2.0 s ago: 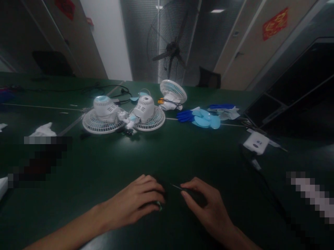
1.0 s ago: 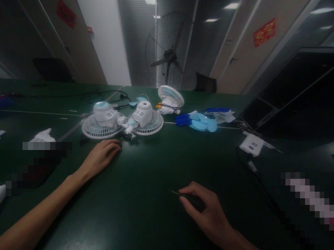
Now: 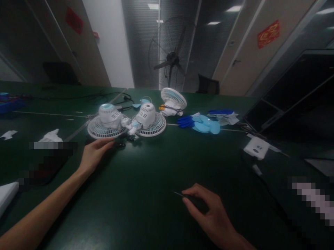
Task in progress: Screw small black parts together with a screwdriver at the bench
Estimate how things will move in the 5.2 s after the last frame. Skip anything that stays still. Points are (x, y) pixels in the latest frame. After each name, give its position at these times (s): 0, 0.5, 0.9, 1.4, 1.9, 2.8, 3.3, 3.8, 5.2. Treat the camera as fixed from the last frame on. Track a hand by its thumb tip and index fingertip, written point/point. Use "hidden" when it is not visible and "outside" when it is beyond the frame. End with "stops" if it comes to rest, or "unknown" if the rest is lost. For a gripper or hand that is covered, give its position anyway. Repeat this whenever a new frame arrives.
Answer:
black-handled screwdriver: (194, 200) (192, 199) (192, 199) (191, 198) (188, 203) (186, 202) (192, 198) stops
small black part: (120, 145) (121, 143) (122, 143) (128, 150) (161, 192) (160, 193) (164, 199) (130, 149) (118, 147)
left hand: (113, 144)/(113, 138) (119, 145)/(121, 141) (121, 146)/(122, 142) (126, 151)/(129, 148) (159, 197)/(167, 188) (160, 199)/(168, 190) (166, 215)/(169, 213) (131, 153)/(133, 152) (115, 145)/(114, 140)

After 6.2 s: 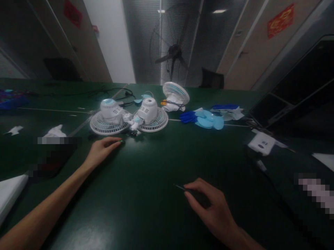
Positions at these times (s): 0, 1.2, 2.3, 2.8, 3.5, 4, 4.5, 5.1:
black-handled screwdriver: (194, 194) (192, 195) (185, 200) (192, 197) stops
small black part: (121, 142) (165, 185) (163, 188) (157, 179) (116, 140) (115, 141) (113, 138) (112, 137)
left hand: (120, 143)/(120, 140) (162, 194)/(168, 192) (162, 194)/(167, 189) (151, 179)/(159, 177) (117, 144)/(115, 140) (114, 143)/(112, 140) (111, 139)/(109, 137) (109, 138)/(107, 133)
right hand: (189, 194)/(185, 191) (186, 195)/(183, 194) (181, 200)/(176, 196) (186, 196)/(182, 194) stops

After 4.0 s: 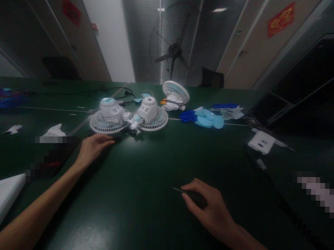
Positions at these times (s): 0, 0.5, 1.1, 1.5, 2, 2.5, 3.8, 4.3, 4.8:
small black part: (115, 140) (113, 137) (112, 136) (113, 136) (116, 137) (116, 138) (161, 189) stops
left hand: (114, 142)/(112, 139) (111, 138)/(109, 136) (108, 136)/(107, 132) (110, 137)/(109, 132) (115, 138)/(114, 135) (115, 139)/(113, 134) (164, 194)/(171, 190) (164, 195)/(172, 185) (156, 187)/(164, 185)

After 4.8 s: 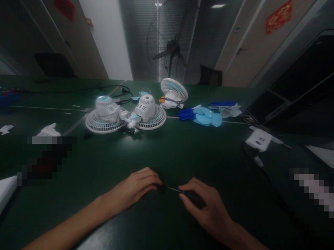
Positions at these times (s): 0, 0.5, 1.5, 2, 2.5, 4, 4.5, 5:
small black part: (160, 186) (117, 141) (117, 142) (117, 142) hidden (160, 189) (161, 188) (115, 138)
left hand: (155, 186)/(162, 184) (115, 144)/(118, 139) (107, 149)/(107, 149) (113, 151)/(112, 148) unknown

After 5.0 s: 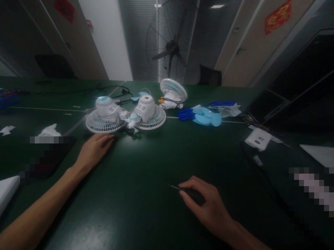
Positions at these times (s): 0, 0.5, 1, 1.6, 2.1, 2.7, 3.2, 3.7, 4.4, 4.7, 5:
small black part: (114, 138) (133, 133) (118, 134) (112, 134) (112, 135) (114, 136) (114, 137) (114, 138) (165, 178) (166, 179) (166, 182)
left hand: (114, 143)/(116, 138) (135, 138)/(140, 136) (116, 135)/(114, 133) (111, 135)/(109, 129) (110, 138)/(110, 133) (111, 139)/(111, 134) (112, 140)/(111, 135) (112, 141)/(112, 136) (171, 182)/(176, 179) (169, 184)/(175, 176) (171, 189)/(176, 182)

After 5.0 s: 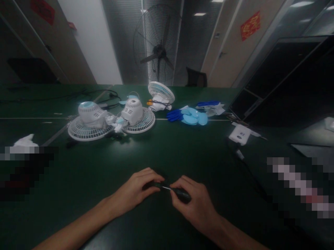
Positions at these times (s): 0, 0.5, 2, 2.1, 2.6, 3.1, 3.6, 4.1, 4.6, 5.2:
small black part: (154, 185) (155, 184) (106, 144) (107, 144) (108, 142) (108, 143) (147, 178) (152, 186) (152, 187) (112, 148)
left hand: (159, 191)/(165, 183) (159, 189)/(162, 186) (102, 150)/(105, 142) (103, 149)/(105, 142) (107, 149)/(107, 142) (106, 149)/(109, 145) (147, 181)/(154, 172) (154, 191)/(161, 182) (155, 193)/(161, 184) (110, 152)/(112, 147)

